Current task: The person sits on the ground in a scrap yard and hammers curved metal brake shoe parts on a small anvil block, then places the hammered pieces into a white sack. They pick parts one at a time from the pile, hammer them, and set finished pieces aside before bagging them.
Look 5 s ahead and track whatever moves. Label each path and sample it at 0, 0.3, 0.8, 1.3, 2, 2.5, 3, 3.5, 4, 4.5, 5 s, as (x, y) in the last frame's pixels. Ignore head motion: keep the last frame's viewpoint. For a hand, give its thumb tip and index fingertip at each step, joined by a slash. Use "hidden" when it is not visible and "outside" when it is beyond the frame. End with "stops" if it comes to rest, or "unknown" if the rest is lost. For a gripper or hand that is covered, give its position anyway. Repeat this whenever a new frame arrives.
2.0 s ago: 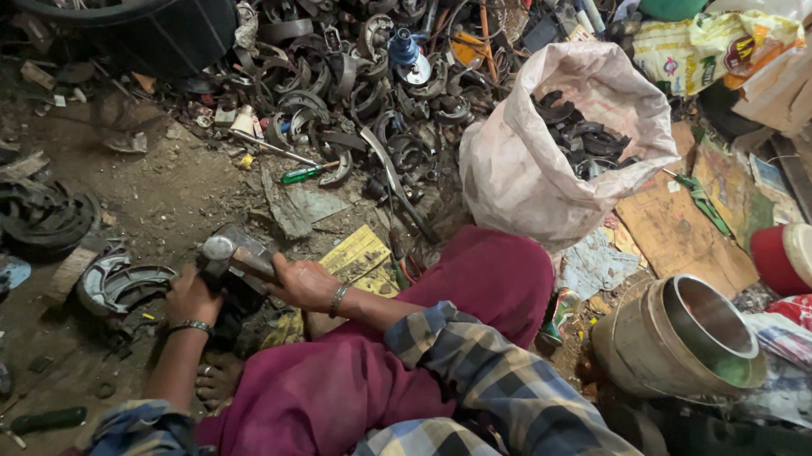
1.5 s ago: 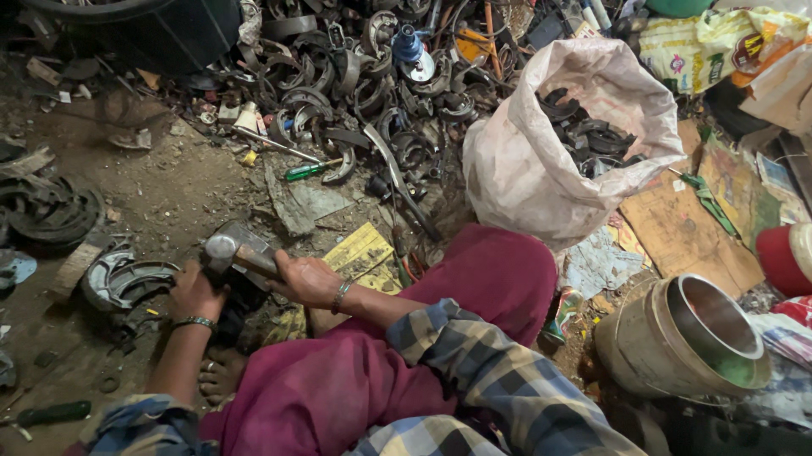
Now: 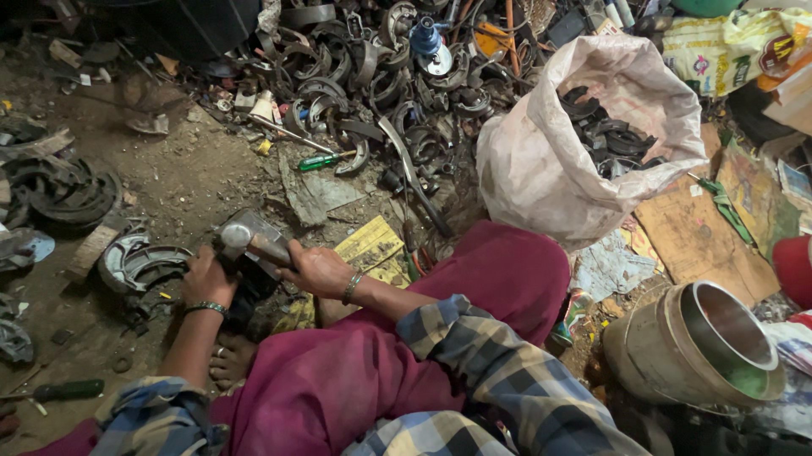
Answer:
wooden-handled hammer: (263, 246) (263, 246) (277, 231) (276, 228) (293, 187) (376, 79) (283, 176) (273, 226) (348, 85) (304, 156) (286, 217)
dark cloth rag: (246, 291) (246, 291) (255, 270) (257, 261) stops
curved metal brake shoe: hidden hidden hidden (264, 237) (247, 232) stops
left hand: (241, 274)/(211, 251) (242, 271)/(211, 251) (235, 257)/(219, 243) (242, 253)/(219, 236) (243, 247)/(220, 234) (234, 246)/(221, 236) (230, 234)/(228, 231) (237, 244)/(231, 239) (223, 234)/(223, 233) stops
right hand: (277, 273)/(294, 251) (274, 272)/(293, 251) (276, 258)/(296, 241) (284, 256)/(301, 235) (292, 206)/(291, 201) (375, 94)/(359, 89) (288, 207)/(302, 193) (277, 231)/(293, 220) (334, 120)/(327, 120) (307, 185)/(316, 190) (280, 229)/(297, 222)

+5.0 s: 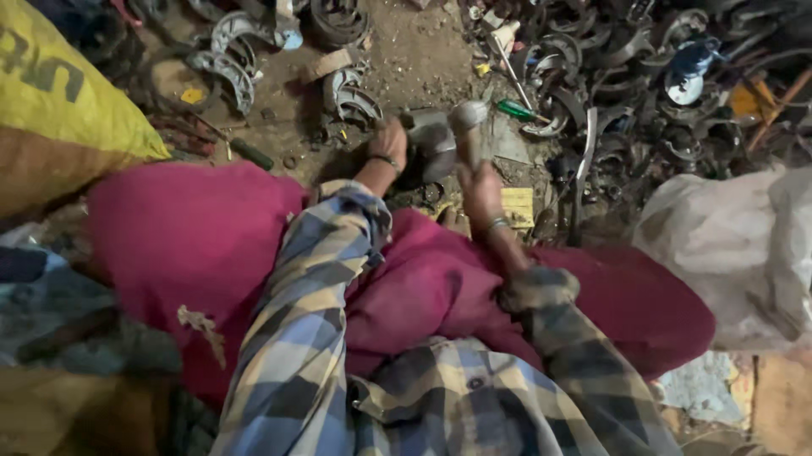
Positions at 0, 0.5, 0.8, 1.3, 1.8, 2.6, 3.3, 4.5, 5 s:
wooden-handled hammer: (471, 144) (709, 66) (481, 127) (640, 70) (678, 71) (665, 75) (577, 98) (543, 117) (656, 72)
right hand: (460, 151)/(473, 154) (736, 83)/(712, 44) (465, 152)/(479, 157) (568, 103)/(557, 101) (654, 92)/(636, 87) (632, 112)/(614, 109) (563, 126)/(549, 138) (501, 156)/(505, 140) (643, 105)/(637, 78)

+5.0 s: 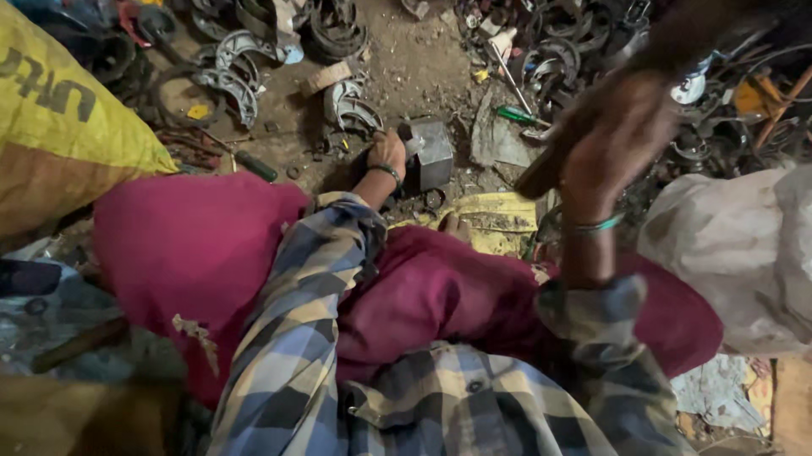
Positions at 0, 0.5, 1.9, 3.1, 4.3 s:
wooden-handled hammer: (647, 70) (494, 128) (462, 153) (631, 85) (452, 143)
left hand: (394, 133)/(392, 132) (400, 133)/(396, 131) (393, 128)/(389, 130) (393, 130)/(392, 129) (397, 129)/(397, 114)
right hand: (635, 103)/(629, 76) (488, 154)/(488, 157) (459, 166)/(473, 173) (608, 128)/(597, 115) (450, 168)/(465, 167)

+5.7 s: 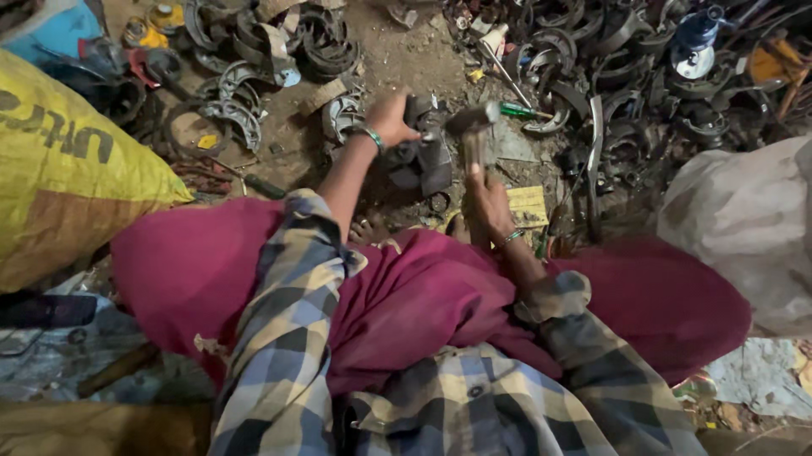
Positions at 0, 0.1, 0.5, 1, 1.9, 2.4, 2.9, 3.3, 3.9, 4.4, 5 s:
wooden-handled hammer: (473, 152) (485, 141) (499, 136) (527, 128) (525, 183) stops
dark cloth rag: (409, 158) (413, 157) (419, 157) (425, 147) (378, 146) (351, 145) (363, 125) (365, 120) (438, 146) (450, 133) (427, 109)
curved metal brake shoe: (425, 127) (430, 125) (434, 139) (430, 128) hidden hidden hidden hidden (466, 148) (484, 118) hidden
left hand: (419, 138)/(410, 90) (425, 142)/(411, 94) (429, 148)/(413, 113) (430, 150)/(413, 109) unknown
right hand: (476, 166)/(473, 185) (484, 161)/(482, 175) (489, 167)/(495, 164) (517, 151)/(517, 162) (435, 272)/(433, 266) (448, 226)/(440, 217) (456, 193)/(453, 188) unknown

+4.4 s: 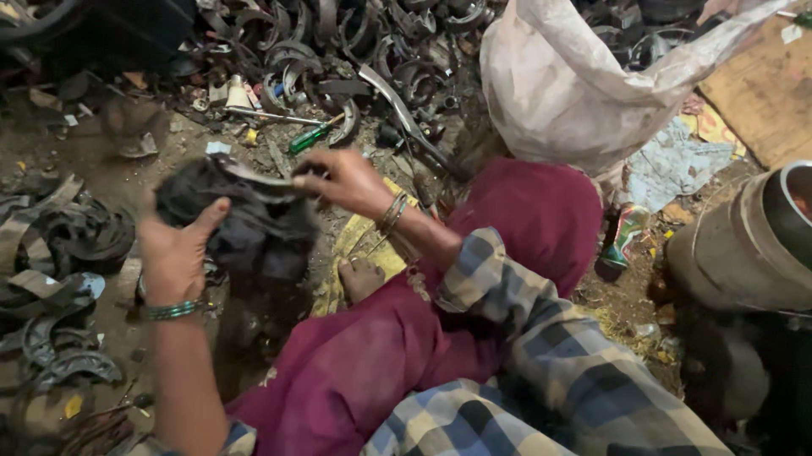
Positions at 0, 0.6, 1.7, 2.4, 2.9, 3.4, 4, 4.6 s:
dark cloth rag: (241, 222) (199, 224) (349, 256) (371, 263) (379, 264) (381, 262) (359, 257) (289, 237)
curved metal brake shoe: (260, 181) hidden (68, 301) (80, 337) hidden hidden hidden hidden
curved brake shoe with dark lining: hidden hidden hidden hidden hidden hidden (78, 224) (76, 152)
left hand: (225, 206)/(184, 172) (190, 210)/(147, 180) (106, 301)/(83, 307) (79, 340)/(56, 335) unknown
right hand: (301, 183)/(300, 174) (505, 24)/(513, 4) (357, 253)/(339, 234) (391, 260)/(359, 240) (394, 260)/(366, 238) (399, 260)/(372, 239) (368, 261)/(354, 242) (294, 199)/(280, 191)

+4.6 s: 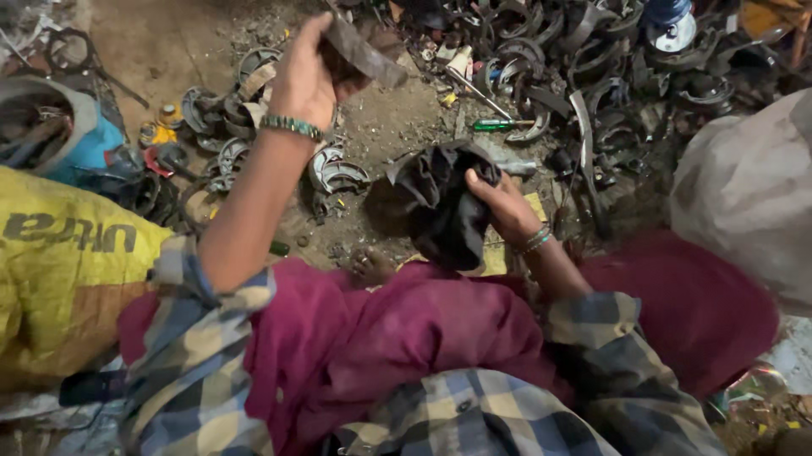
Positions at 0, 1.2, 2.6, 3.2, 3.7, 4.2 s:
dark cloth rag: (444, 200) (464, 199) (497, 149) (457, 148) (447, 164) (408, 205)
curved brake shoe with dark lining: (364, 53) (455, 131) (553, 115) (471, 115) (457, 140) (406, 191)
left hand: (322, 16)/(346, 24) (431, 179)/(414, 161) (464, 183)/(470, 168) (465, 183)/(442, 133) (451, 195)/(437, 144) (389, 220)/(393, 190)
right hand: (472, 174)/(459, 162) (518, 143)/(458, 138) (518, 142)/(545, 119) (441, 211)/(483, 148) (483, 166)/(479, 142) (453, 218)/(452, 185)

